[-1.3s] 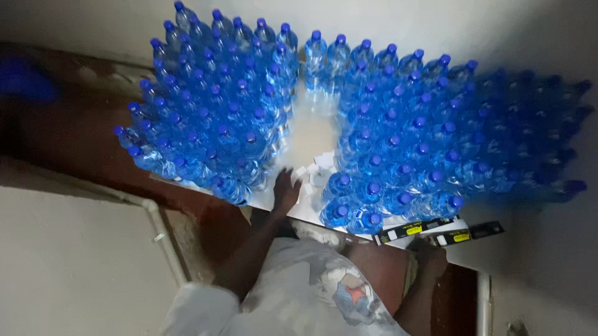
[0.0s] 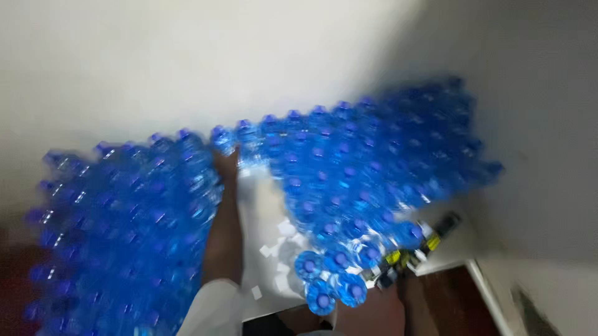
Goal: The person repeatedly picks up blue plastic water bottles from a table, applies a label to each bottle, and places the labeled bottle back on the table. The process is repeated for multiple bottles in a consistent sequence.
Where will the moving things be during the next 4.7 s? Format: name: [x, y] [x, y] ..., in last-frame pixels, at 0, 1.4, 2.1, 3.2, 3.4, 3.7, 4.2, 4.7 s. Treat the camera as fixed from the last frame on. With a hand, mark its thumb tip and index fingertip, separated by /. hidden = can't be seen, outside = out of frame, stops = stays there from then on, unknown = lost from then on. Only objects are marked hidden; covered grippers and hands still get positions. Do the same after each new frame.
blue plastic water bottle: [223, 146] [241, 234] [248, 242] [275, 232] [257, 256] [218, 241] [207, 253] [185, 278]
black and yellow label strip: [396, 264] [295, 259] [294, 246] [312, 257] [300, 282] [278, 236] [259, 262] [227, 278]
left hand: [236, 142]/[206, 142] [229, 211]/[209, 195] [250, 226]/[223, 205] [266, 274]/[272, 223] [281, 299]/[283, 246] [252, 252]/[250, 222] [241, 266]/[236, 230] [214, 281]/[208, 244]
right hand: [394, 254]/[397, 255] [284, 260]/[288, 225] [283, 260]/[298, 216] [317, 254]/[288, 250] [306, 260]/[275, 255] [329, 221]/[312, 215] [259, 241]/[255, 234] [270, 204]/[271, 201]

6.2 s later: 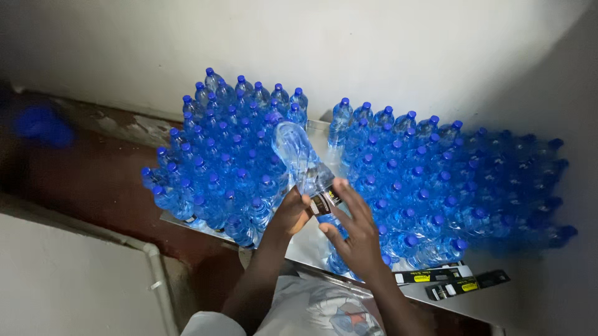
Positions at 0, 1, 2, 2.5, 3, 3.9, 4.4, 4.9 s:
blue plastic water bottle: [304, 168] [314, 160] [305, 147] [303, 150] [293, 153] [288, 142] [287, 143] [293, 152]
black and yellow label strip: [325, 200] [342, 202] [337, 182] [349, 179] [336, 172] [325, 172] [325, 176] [337, 175]
left hand: [307, 196]/[326, 172] [327, 186]/[327, 164] [332, 180]/[318, 151] [339, 181]/[329, 151] [324, 176]/[303, 150] [319, 164]/[299, 141] [322, 167]/[303, 143] [322, 179]/[307, 148]
right hand: [319, 223]/[323, 204] [364, 190]/[363, 201] [331, 214]/[336, 202] [336, 190]/[344, 185] [337, 193]/[346, 166] [309, 203]/[329, 154] [309, 206]/[321, 169] [347, 174]/[350, 170]

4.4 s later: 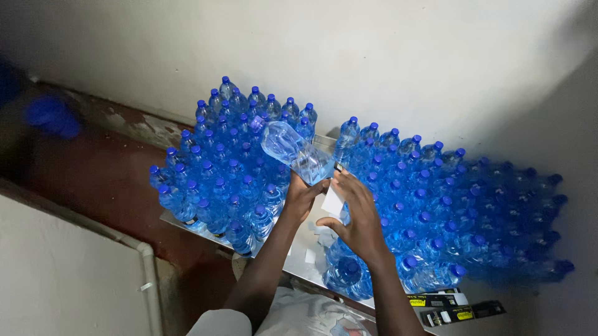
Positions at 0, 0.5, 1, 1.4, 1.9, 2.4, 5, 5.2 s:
blue plastic water bottle: [299, 155] [303, 164] [305, 167] [306, 170] [297, 175] [291, 183] [340, 125] [340, 125]
black and yellow label strip: [334, 190] [346, 191] [348, 193] [344, 197] [336, 200] [333, 201] [335, 142] [335, 142]
left hand: [331, 181]/[314, 157] [330, 193]/[316, 161] [320, 186]/[319, 160] [323, 188]/[321, 162] [307, 201]/[313, 162] [301, 203]/[305, 159] [338, 134]/[321, 137] [341, 141]/[321, 141]
right hand: [317, 218]/[332, 183] [357, 190]/[360, 187] [365, 186]/[370, 191] [357, 185]/[363, 191] [392, 196]/[392, 199] [357, 202]/[351, 200] [433, 310]/[426, 316] [431, 299]/[425, 308]

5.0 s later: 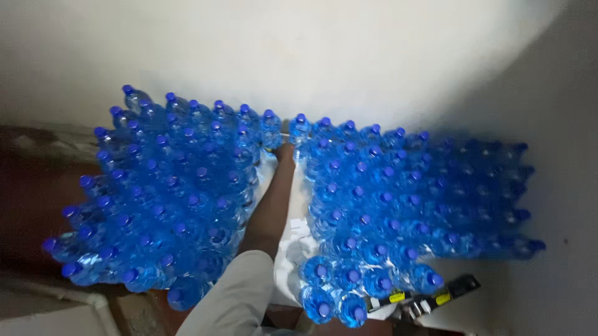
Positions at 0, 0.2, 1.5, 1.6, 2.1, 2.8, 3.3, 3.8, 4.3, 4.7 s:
blue plastic water bottle: [300, 134] [307, 143] [304, 192] [302, 195] [312, 212] [315, 196] [308, 192] [310, 200] [316, 209] [358, 203]
black and yellow label strip: [443, 298] [443, 298] [468, 293] [486, 310] [468, 238] [317, 236] [343, 246] [345, 243] [351, 254] [359, 265]
left hand: [292, 135]/[275, 141] [297, 143]/[275, 146] [317, 200]/[298, 184] [309, 198]/[295, 187] [316, 216]/[286, 192] [310, 208]/[311, 195] [325, 211]/[310, 179] [330, 220]/[320, 187] [339, 234]/[333, 201] [318, 225]/[329, 209]
right hand: [420, 316]/[414, 319] [417, 302]/[412, 310] [439, 299]/[443, 298] [463, 314]/[480, 312] [429, 258]/[439, 249] [345, 236]/[335, 226] [340, 220]/[344, 204] [328, 247]/[355, 210] [326, 261]/[355, 212] [360, 259]/[354, 235]

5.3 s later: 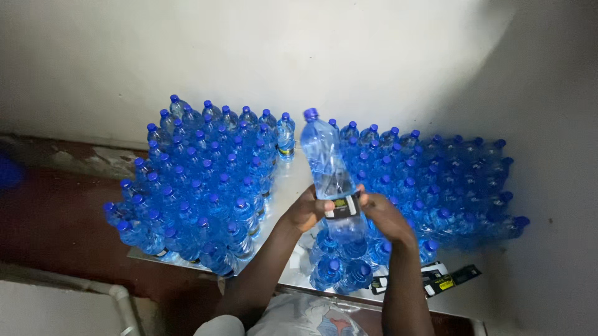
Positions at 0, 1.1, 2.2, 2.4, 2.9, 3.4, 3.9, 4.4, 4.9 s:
blue plastic water bottle: [332, 175] [284, 176] [275, 175] [278, 175] [283, 179] [281, 174] [279, 174] [286, 173] [289, 159]
black and yellow label strip: [342, 206] [307, 206] [298, 207] [301, 207] [314, 210] [306, 199] [314, 202] [317, 203] [320, 191]
left hand: [339, 204]/[342, 186] [301, 208]/[301, 173] [292, 211]/[290, 173] [297, 211]/[294, 171] [310, 212]/[305, 170] [300, 199]/[301, 170] [299, 206]/[299, 170] [301, 197]/[305, 173] [315, 196]/[301, 160]
right hand: [355, 196]/[350, 188] [326, 184]/[323, 178] [324, 196]/[322, 188] [340, 177]/[318, 179] [333, 185]/[330, 187] [300, 225]/[298, 208] [321, 203]/[324, 205] [335, 196]/[339, 203] [336, 181]/[341, 190]

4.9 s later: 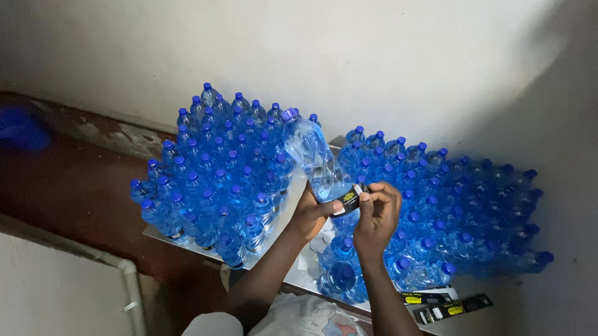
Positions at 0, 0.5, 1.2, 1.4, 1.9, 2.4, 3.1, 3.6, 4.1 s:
blue plastic water bottle: [320, 163] [325, 157] [322, 157] [317, 152] [314, 150] [310, 159] [292, 155] [300, 159] [312, 162]
black and yellow label strip: [348, 201] [353, 194] [355, 191] [348, 188] [346, 182] [345, 186] [329, 174] [338, 192] [345, 195]
left hand: [342, 204]/[331, 166] [351, 192]/[335, 160] [352, 196]/[335, 156] [344, 188]/[329, 154] [339, 183]/[323, 148] [333, 192]/[320, 154] [321, 189]/[306, 158] [331, 197]/[316, 156] [330, 187]/[323, 161]
right hand: [367, 193]/[370, 202] [346, 207]/[363, 192] [340, 204]/[352, 201] [343, 200]/[351, 200] [333, 191]/[345, 187] [333, 204]/[343, 201] [344, 214]/[342, 209] [346, 195]/[350, 195] [365, 187]/[363, 197]

